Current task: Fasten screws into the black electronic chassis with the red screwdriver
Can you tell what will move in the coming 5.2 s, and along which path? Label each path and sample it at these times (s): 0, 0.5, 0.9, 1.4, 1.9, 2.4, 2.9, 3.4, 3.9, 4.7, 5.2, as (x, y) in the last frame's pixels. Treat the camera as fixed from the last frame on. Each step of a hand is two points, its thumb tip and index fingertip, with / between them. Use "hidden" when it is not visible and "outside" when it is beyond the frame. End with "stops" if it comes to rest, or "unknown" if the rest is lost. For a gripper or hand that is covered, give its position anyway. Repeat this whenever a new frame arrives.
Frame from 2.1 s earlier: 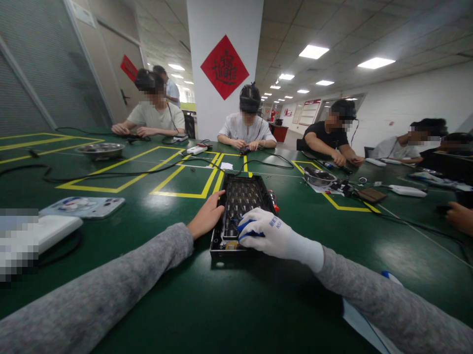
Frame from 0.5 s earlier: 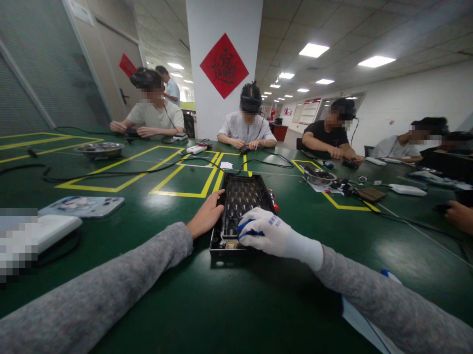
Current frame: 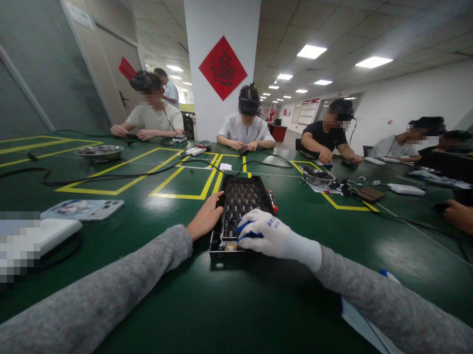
red and black screwdriver: (274, 206) (274, 206) (274, 206) (280, 202) (274, 170) (275, 171) (273, 185) (278, 186) (272, 187) (261, 192) (257, 193)

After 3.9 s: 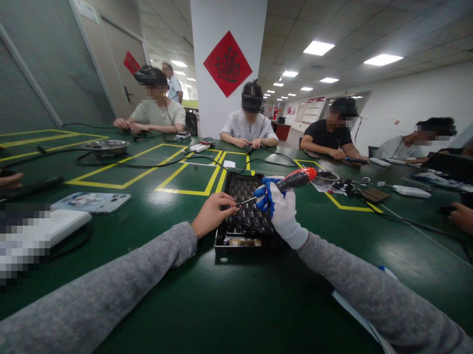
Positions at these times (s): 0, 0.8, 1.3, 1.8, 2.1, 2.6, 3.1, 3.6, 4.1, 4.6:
red and black screwdriver: (282, 185) (271, 190) (268, 191) (266, 190) (269, 190) (263, 184) (253, 182) (258, 181) (258, 184) (256, 185)
left hand: (238, 209)/(239, 208) (225, 209)/(233, 220) (228, 218)/(231, 234) (230, 221)/(231, 237) (229, 221)/(230, 238) (238, 217)/(237, 223) (240, 222)/(242, 227) stops
right hand: (272, 183)/(268, 182) (262, 189)/(257, 191) (258, 190)/(254, 193) (257, 190)/(253, 193) (260, 189)/(255, 191) (260, 186)/(250, 183) (257, 185)/(245, 186) stops

